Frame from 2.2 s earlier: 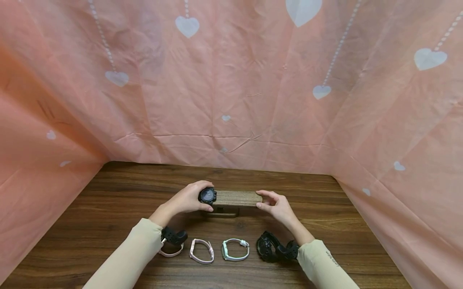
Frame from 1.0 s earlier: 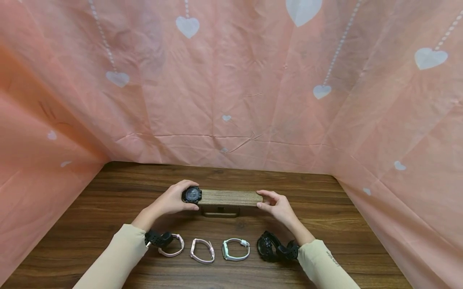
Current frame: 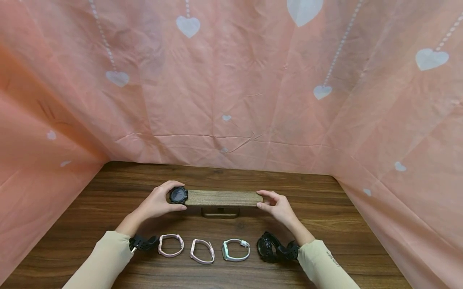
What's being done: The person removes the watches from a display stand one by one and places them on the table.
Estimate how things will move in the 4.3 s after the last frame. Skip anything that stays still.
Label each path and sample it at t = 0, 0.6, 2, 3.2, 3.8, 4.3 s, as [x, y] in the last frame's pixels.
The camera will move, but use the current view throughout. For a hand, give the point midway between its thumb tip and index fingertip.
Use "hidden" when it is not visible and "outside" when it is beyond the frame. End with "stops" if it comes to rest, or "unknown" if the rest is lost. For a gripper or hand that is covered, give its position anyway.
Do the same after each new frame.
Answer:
black digital watch: [179, 195] [167, 198] [149, 225] [142, 240] stops
left hand: [189, 197] [178, 199] [160, 224] [146, 238] [140, 240] [140, 240]

